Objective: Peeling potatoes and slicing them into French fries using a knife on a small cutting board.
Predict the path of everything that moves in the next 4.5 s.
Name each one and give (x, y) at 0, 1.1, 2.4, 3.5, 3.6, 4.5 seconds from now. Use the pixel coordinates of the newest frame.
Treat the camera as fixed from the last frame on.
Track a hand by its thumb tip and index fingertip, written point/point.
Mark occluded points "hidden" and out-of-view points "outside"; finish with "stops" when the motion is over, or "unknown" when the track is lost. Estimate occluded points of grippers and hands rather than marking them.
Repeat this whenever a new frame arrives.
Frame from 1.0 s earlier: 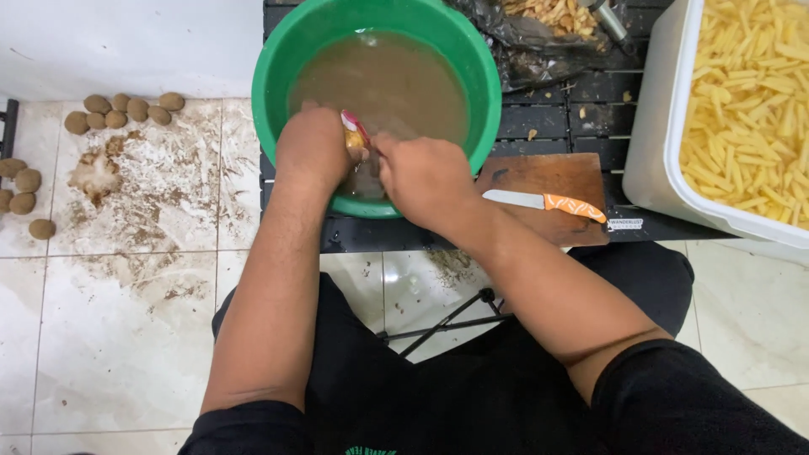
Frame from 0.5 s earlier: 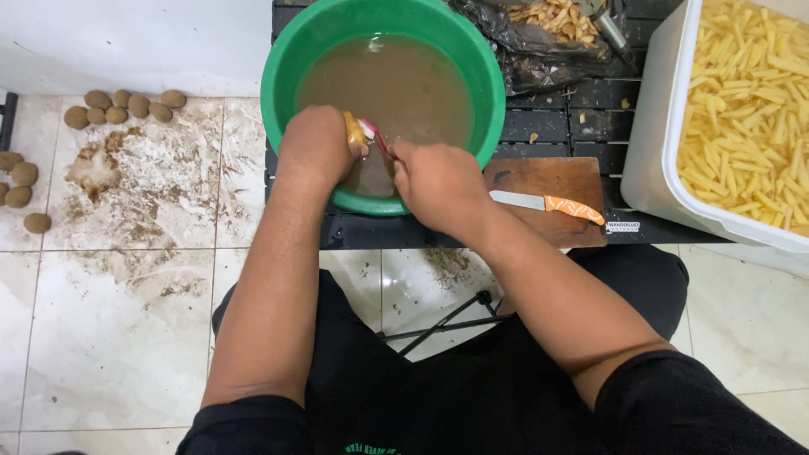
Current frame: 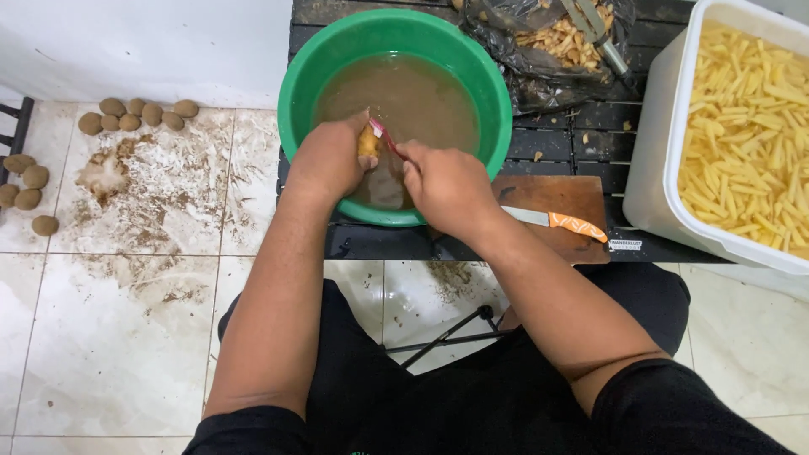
pink and white toothbrush: (391, 143) (377, 147) (379, 154) (366, 143) (366, 142) (375, 151)
left hand: (373, 164)/(366, 121) (360, 154)/(344, 147) (364, 167)/(339, 143) (346, 157)/(343, 147) (346, 158)/(342, 150) (337, 158)/(340, 158)
right hand: (408, 164)/(400, 156) (396, 182)/(392, 166) (397, 180)/(400, 184) (384, 165)/(379, 161) (378, 159)/(380, 163) (388, 170)/(386, 166)

